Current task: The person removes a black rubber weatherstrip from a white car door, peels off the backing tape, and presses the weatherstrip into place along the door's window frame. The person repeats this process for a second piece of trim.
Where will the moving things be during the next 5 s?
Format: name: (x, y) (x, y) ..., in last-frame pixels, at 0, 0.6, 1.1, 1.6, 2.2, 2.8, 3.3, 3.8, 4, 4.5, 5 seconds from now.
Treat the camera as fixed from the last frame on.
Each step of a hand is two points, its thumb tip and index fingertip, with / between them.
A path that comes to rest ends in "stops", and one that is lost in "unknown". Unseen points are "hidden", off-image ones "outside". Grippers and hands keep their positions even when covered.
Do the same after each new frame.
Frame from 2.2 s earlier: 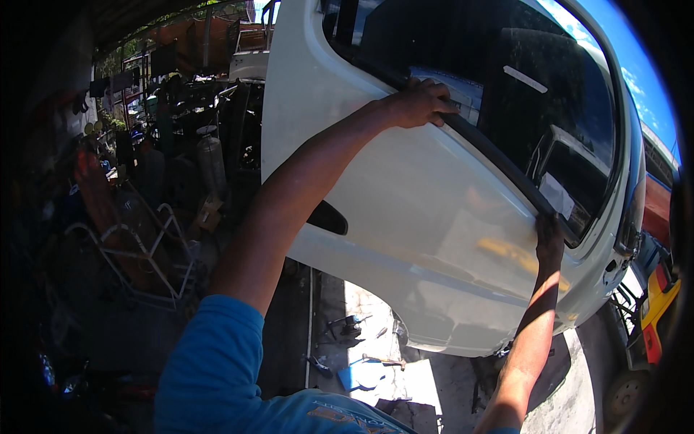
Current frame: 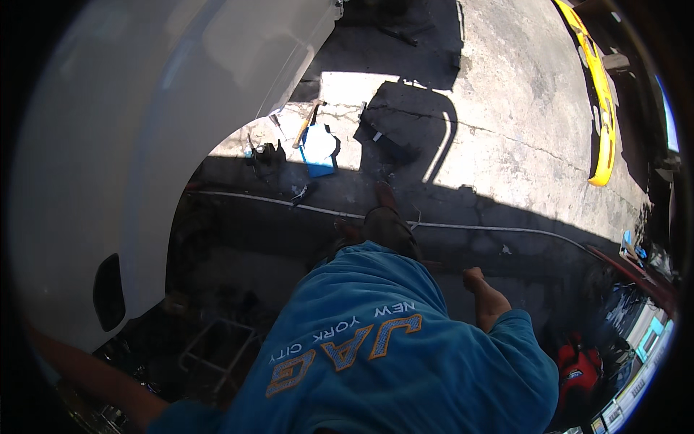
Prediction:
right hand: (457, 265)/(459, 269) (419, 245)/(419, 248) (410, 107)/(409, 110) unknown

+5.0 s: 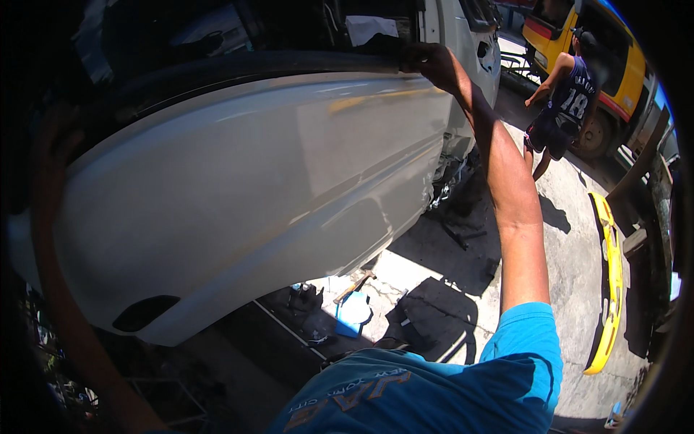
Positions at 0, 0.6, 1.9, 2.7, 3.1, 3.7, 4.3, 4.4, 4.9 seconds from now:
long black rubber weatherstrip: (217, 67) (209, 64) (186, 84) (170, 90) (163, 90) (153, 92) (151, 100) (147, 103) (141, 92)
left hand: (68, 136)/(66, 113) (73, 120)/(73, 96) (86, 138)/(88, 112) (94, 136)/(93, 112) (97, 135)/(95, 105) (97, 130)/(100, 104) (106, 137)/(110, 108) (111, 136)/(114, 109) (109, 130)/(108, 105)
right hand: (406, 64)/(401, 58) (405, 66)/(401, 58) (384, 76)/(380, 65) (383, 77)/(379, 60) (387, 77)/(387, 63) (303, 72)/(290, 53) (314, 72)/(296, 54) (315, 72)/(297, 56) (320, 67)/(307, 47)

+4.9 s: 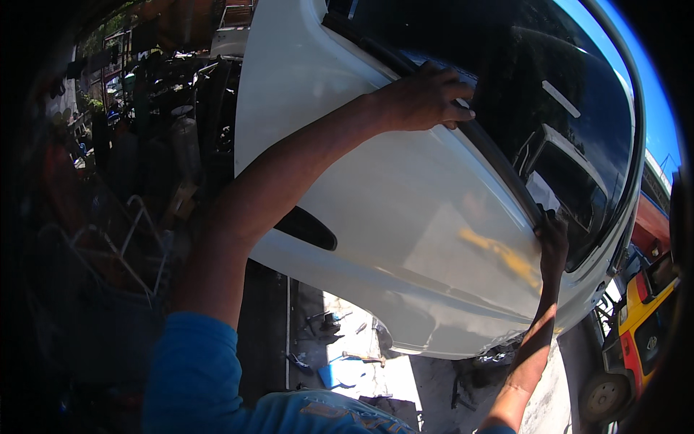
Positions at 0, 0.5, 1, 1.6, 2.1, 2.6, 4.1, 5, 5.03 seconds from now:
long black rubber weatherstrip: (468, 125) (455, 108) (456, 107) (441, 97) (435, 94) (441, 95) (446, 91) stops
left hand: (449, 122)/(467, 113) (419, 96)/(418, 64) (418, 98)/(423, 69) (376, 59)/(384, 35) (334, 28)/(335, 15) (340, 26)/(341, 14) (350, 14)/(352, 10) stops
right hand: (540, 232)/(544, 213) (541, 235)/(546, 217) (541, 236)/(548, 218) (449, 115)/(459, 101) (444, 115)/(458, 99) (448, 116)/(460, 99) (452, 112)/(467, 94) stops

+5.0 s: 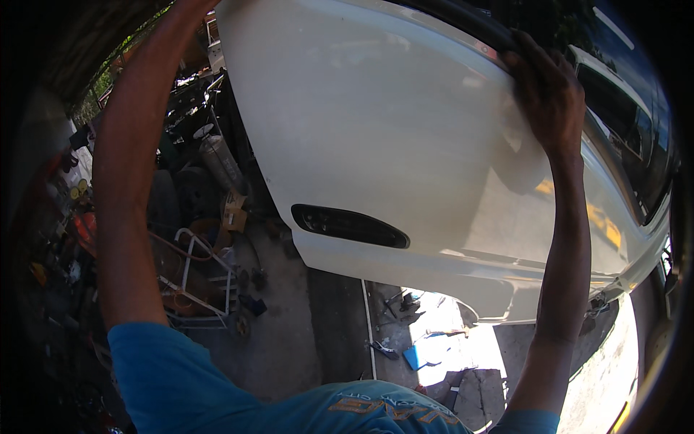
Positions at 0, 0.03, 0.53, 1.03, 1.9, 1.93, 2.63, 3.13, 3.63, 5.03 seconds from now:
long black rubber weatherstrip: (493, 34) (493, 33) (492, 35) (492, 37) (484, 46) (482, 46) (569, 114) (575, 132) (567, 126) hidden
left hand: outside outside outside outside (381, 7)/outside (388, 12)/outside (475, 78)/(495, 39) (471, 97)/(489, 46) (496, 115)/(501, 52) (321, 392)/(323, 384)
right hand: (512, 58)/(516, 31) (512, 58)/(516, 32) (510, 60)/(516, 34) (510, 62)/(513, 35) (514, 71)/(512, 49) (512, 71)/(513, 49) (624, 193)/(632, 180) (629, 218)/(635, 204) (625, 220)/(633, 206) outside

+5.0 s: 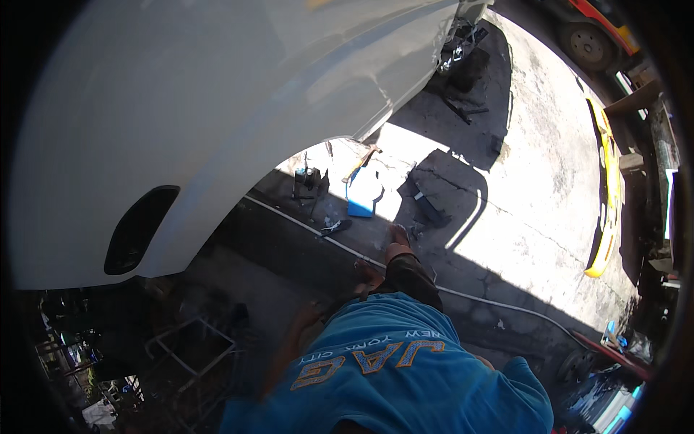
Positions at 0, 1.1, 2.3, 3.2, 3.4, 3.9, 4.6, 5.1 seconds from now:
taped bundle of curved black trim pieces: (426, 206) (426, 206) (476, 232) (408, 219) (395, 214) (371, 215) (390, 217) (385, 217)
left hand: (324, 310)/(318, 301) (338, 291)/(329, 275) (452, 245)/(463, 218) (383, 320)/(396, 295) (369, 321)/(383, 305) (346, 315)/(371, 303) (369, 324)/(375, 298) (362, 325)/(371, 295)
right hand: (425, 334)/(429, 331) (429, 240)/(422, 246) (529, 249)/(520, 243) (409, 320)/(414, 309) (397, 321)/(401, 309) (376, 325)/(378, 309) (387, 324)/(388, 311) (376, 317)/(389, 308)

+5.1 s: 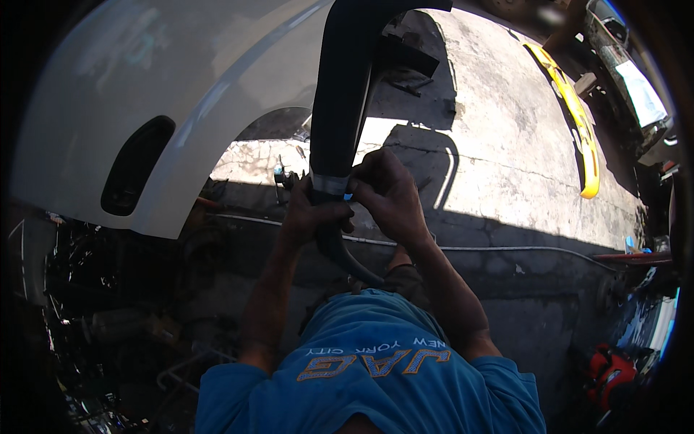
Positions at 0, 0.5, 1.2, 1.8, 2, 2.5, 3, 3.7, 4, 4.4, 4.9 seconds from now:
taped bundle of curved black trim pieces: (336, 130) (376, 133) (342, 137) (339, 141) (328, 139) (323, 137) (330, 133) (340, 132) (348, 130) stops
left hand: (345, 209)/(344, 181) (367, 212)/(363, 189) (347, 213)/(349, 187) (346, 220)/(344, 192) (341, 222)/(340, 196) (333, 193)/(328, 172) (337, 199)/(338, 179) (345, 196)/(333, 165) (342, 191)/(316, 158) (348, 194)/(320, 159) (359, 199)/(337, 164)
right hand: (351, 184)/(359, 170) (370, 188)/(383, 168) (359, 193)/(374, 176) (352, 194)/(371, 175) (345, 196)/(363, 179) (336, 191)/(348, 174) (346, 186)/(347, 175) (342, 182)/(343, 175) (351, 177)/(351, 174) (354, 178)/(351, 175) (363, 180)/(357, 172)

